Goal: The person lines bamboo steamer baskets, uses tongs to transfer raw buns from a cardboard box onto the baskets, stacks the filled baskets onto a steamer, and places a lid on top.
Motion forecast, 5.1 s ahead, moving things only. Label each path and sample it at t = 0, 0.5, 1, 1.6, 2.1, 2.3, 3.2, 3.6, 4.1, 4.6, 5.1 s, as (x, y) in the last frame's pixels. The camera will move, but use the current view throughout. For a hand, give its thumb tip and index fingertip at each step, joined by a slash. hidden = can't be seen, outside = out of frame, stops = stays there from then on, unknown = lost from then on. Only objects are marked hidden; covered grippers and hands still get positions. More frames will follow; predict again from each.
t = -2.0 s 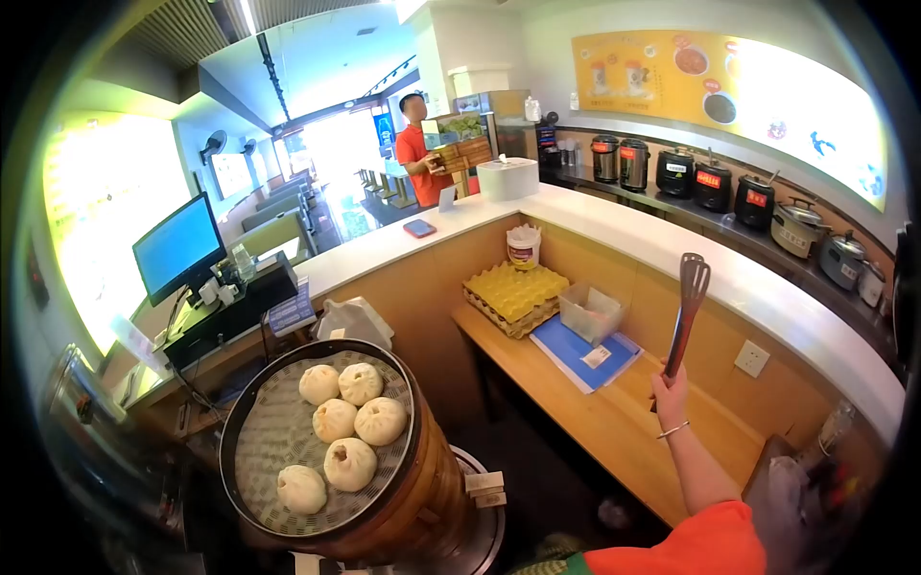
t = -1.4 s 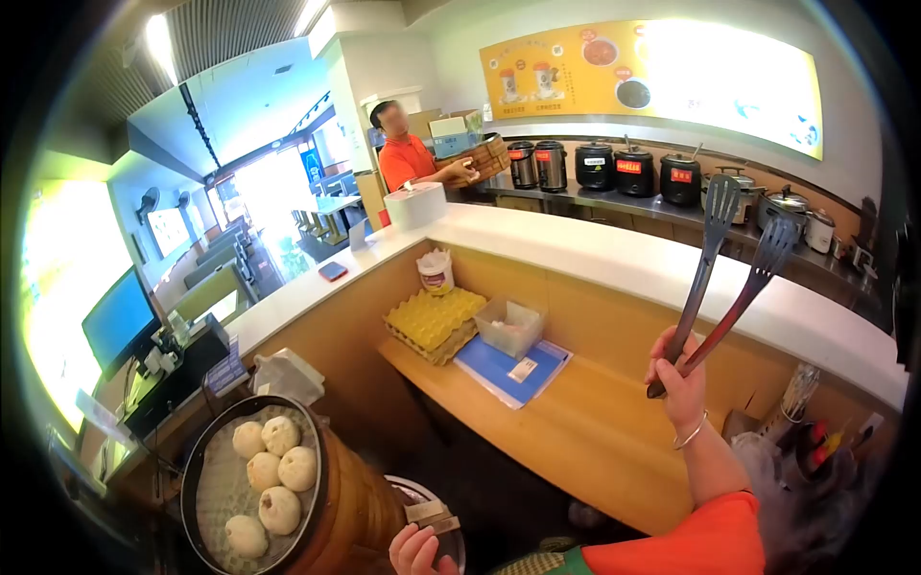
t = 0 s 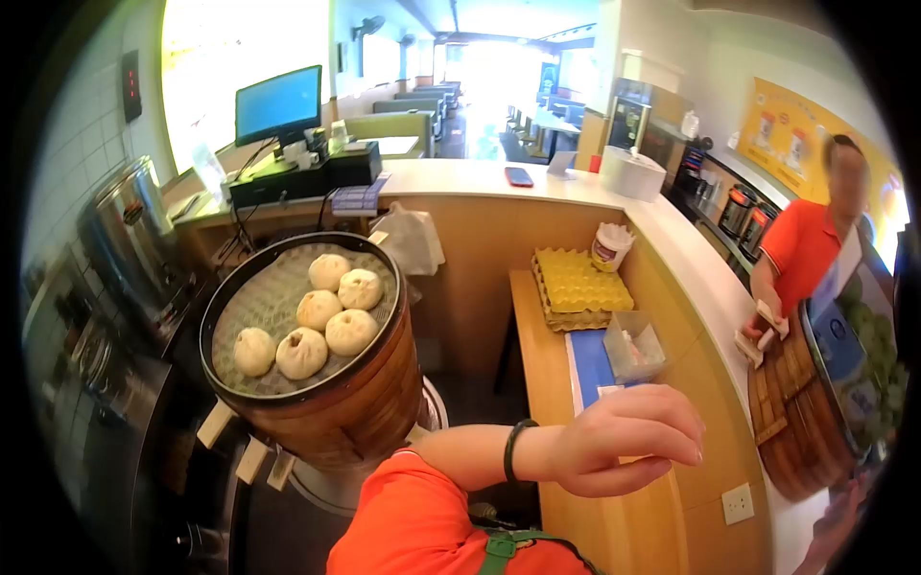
bamboo steamer basket: (832, 395) (832, 395) (832, 395) (832, 395) (846, 411) (847, 408) (836, 413) (839, 413) (838, 417) (855, 407) (802, 373)
tan mesh steamer liner: hidden (840, 437) (840, 437) (840, 437) (840, 437) (840, 437) (840, 437) (840, 437) (840, 437) (868, 415) (833, 364)
left hand: (656, 455)/(694, 453) (711, 504)/(735, 560) (806, 447)/(805, 478) (769, 349)/(782, 332) (785, 339)/(783, 335) (784, 339)/(782, 336) (802, 243)/(842, 301) (819, 469)/(828, 466) (776, 342)/(785, 327) (801, 316)/(804, 307) (637, 256)/(660, 220)

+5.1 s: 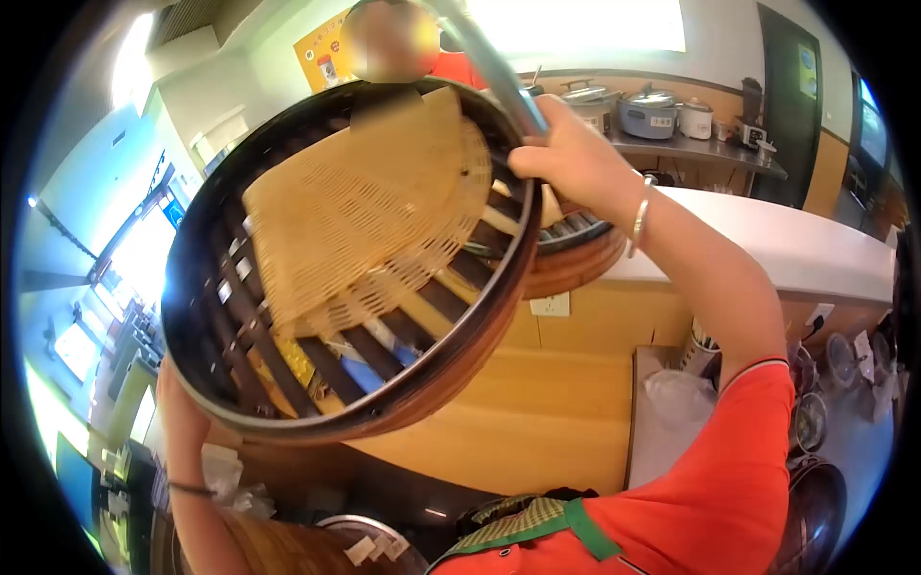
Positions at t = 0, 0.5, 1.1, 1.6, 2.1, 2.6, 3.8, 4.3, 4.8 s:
metal tongs: (492, 69) (384, 289) (469, 357) (587, 418) (627, 408) (460, 442) (519, 403) (500, 422) (533, 403)
bamboo steamer basket: (353, 259) (336, 482) (443, 462) (495, 452) (498, 442) (498, 442) (498, 442) (495, 426) (507, 426)
tan mesh steamer liner: (367, 213) (334, 468) (453, 442) (514, 465) (504, 450) (447, 461) (486, 437) stops
left hand: (200, 374)/(186, 340) outside (424, 558)/(398, 545) (388, 478)/(381, 463) (461, 448)/(465, 447) (424, 459)/(436, 447) (431, 494)/(399, 474) (479, 495)/(473, 482) (468, 490)/(448, 484)
right hand: (514, 158)/(519, 113) (445, 374)/(433, 325) (509, 395)/(498, 368) (582, 480)/(599, 457) (596, 475)/(609, 453) (501, 467)/(501, 442) (557, 431)/(561, 407) (538, 451)/(544, 431) (580, 422)/(577, 400)

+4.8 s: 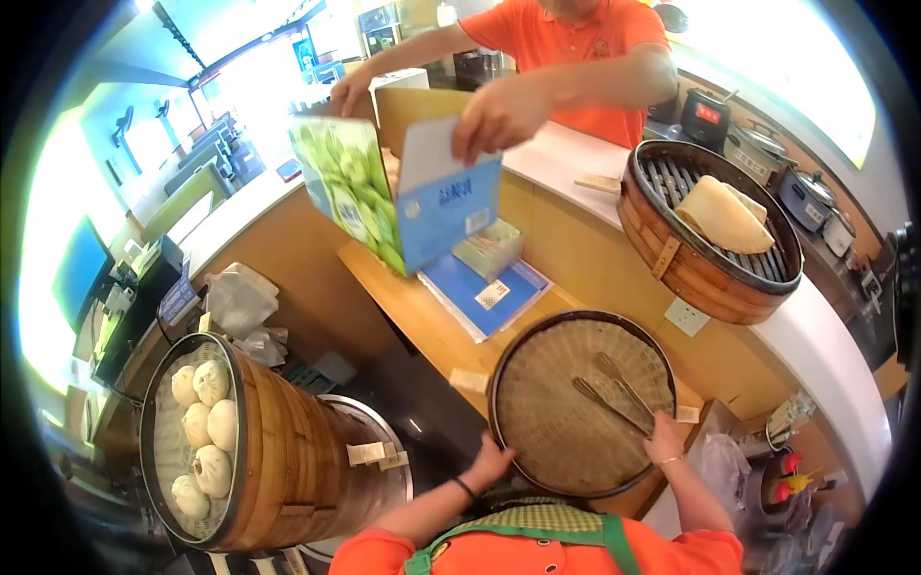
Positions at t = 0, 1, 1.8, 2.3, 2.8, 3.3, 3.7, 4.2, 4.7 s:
metal tongs: (619, 398) (618, 379) (498, 292) (500, 296) (497, 310) (520, 316) (627, 384) (496, 339) (484, 342)
bamboo steamer basket: (583, 405) (601, 427) stops
cardboard box with green apple print: (399, 180) (441, 295) (457, 319) stops
white bun: hidden (478, 286) (471, 301) (471, 301) (477, 303) (492, 290) (608, 357) (592, 348) (592, 348)
white bun: hidden (461, 322) (462, 347) stops
white bun: hidden (431, 300) (433, 319) stops
left hand: (513, 447)/(494, 430) (406, 337)/(403, 321) (486, 398)/(504, 367) (486, 400)/(507, 374) (487, 398)/(509, 372) (487, 399)/(509, 375) (491, 389)/(513, 366) (486, 394)/(505, 369) (487, 391)/(505, 366)
right hand: (647, 439)/(657, 418) (626, 433)/(641, 403) (527, 306)/(539, 286) (533, 304)/(540, 282) (535, 315)/(546, 311) (551, 344)/(561, 360) (640, 418)/(668, 415) (525, 363)/(552, 347) (514, 354)/(545, 354)

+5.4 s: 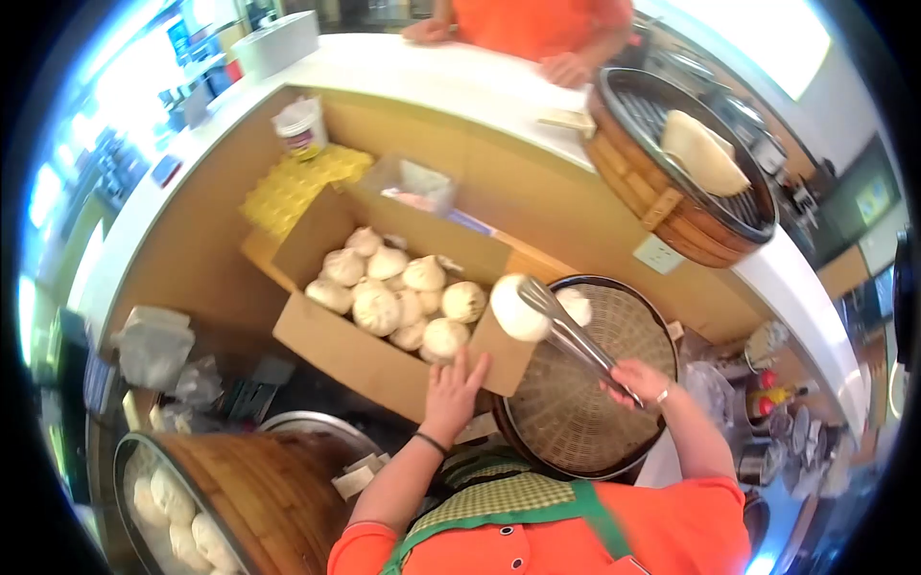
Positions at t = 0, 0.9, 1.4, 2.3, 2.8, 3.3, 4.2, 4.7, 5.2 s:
metal tongs: (576, 338) (451, 311) (405, 291) (565, 333) (649, 353) (441, 312) (633, 355) (664, 374) (488, 305)
white bun: (520, 306) (552, 360) stops
white bun: (376, 308) (376, 308) (376, 308) (502, 295) (572, 309) stops
white bun: (406, 306) (406, 306) (406, 306) (406, 306) (406, 306) (406, 306) (596, 318) (635, 351) (635, 351)
right hand: (609, 370)/(606, 389) (492, 330)/(502, 301) (457, 287)/(452, 254) (598, 359)/(585, 384) (660, 395)/(680, 379) (490, 338)/(503, 310) (651, 408)/(647, 413) (662, 431)/(680, 415) (543, 321)/(550, 306)

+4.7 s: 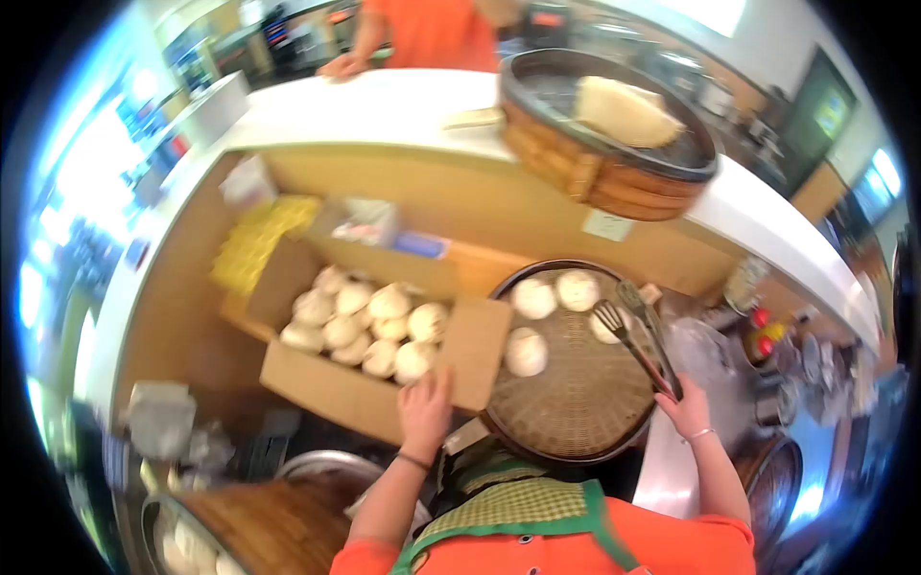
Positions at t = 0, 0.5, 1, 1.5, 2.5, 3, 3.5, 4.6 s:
metal tongs: (640, 341) (436, 314) (458, 305) (603, 387) (423, 344) (579, 325) (625, 409) (408, 320)
white bun: (429, 322) (429, 322) (428, 316) (551, 381) (517, 409) stops
white bun: (416, 361) (416, 361) (416, 361) (416, 361) (413, 354) (523, 310) (561, 419) (561, 419)
right hand: (652, 398)/(669, 378) (491, 317)/(496, 301) (505, 307)/(517, 298) (650, 407)/(651, 409) (464, 340)/(476, 317) (623, 369)/(617, 379) (671, 442)/(681, 418) (438, 337)/(472, 330)

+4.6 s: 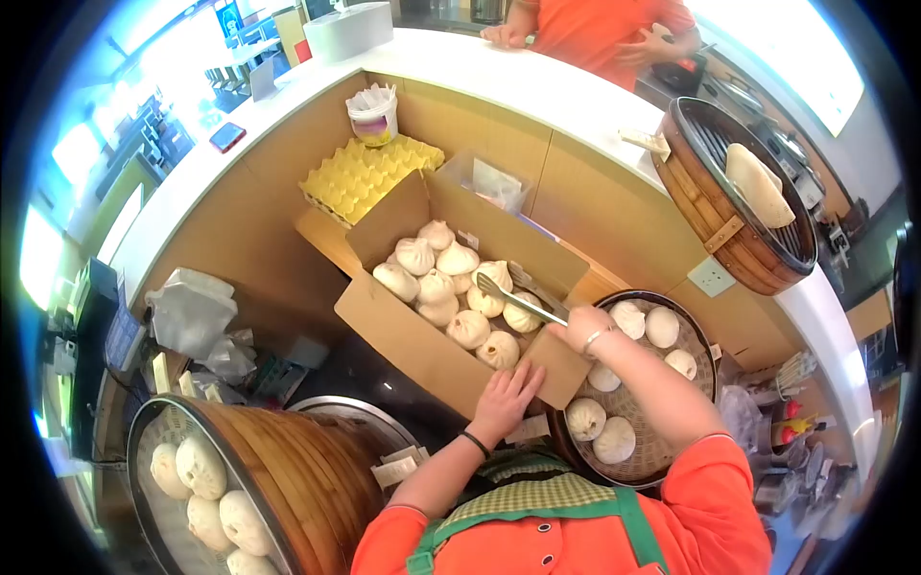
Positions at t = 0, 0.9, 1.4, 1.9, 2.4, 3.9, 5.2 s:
metal tongs: (521, 302) (522, 294) (551, 293) (523, 297) (518, 291) (695, 472) (484, 254)
white bun: (492, 279) (491, 275) (496, 274) (495, 278) (494, 279) (673, 401) (673, 401)
right hand: (548, 328)/(576, 331) (538, 309)/(570, 330) (577, 313)/(584, 331) (561, 329)/(576, 314) (563, 316)/(569, 299) (690, 499)/(710, 484) (527, 249)/(526, 240)

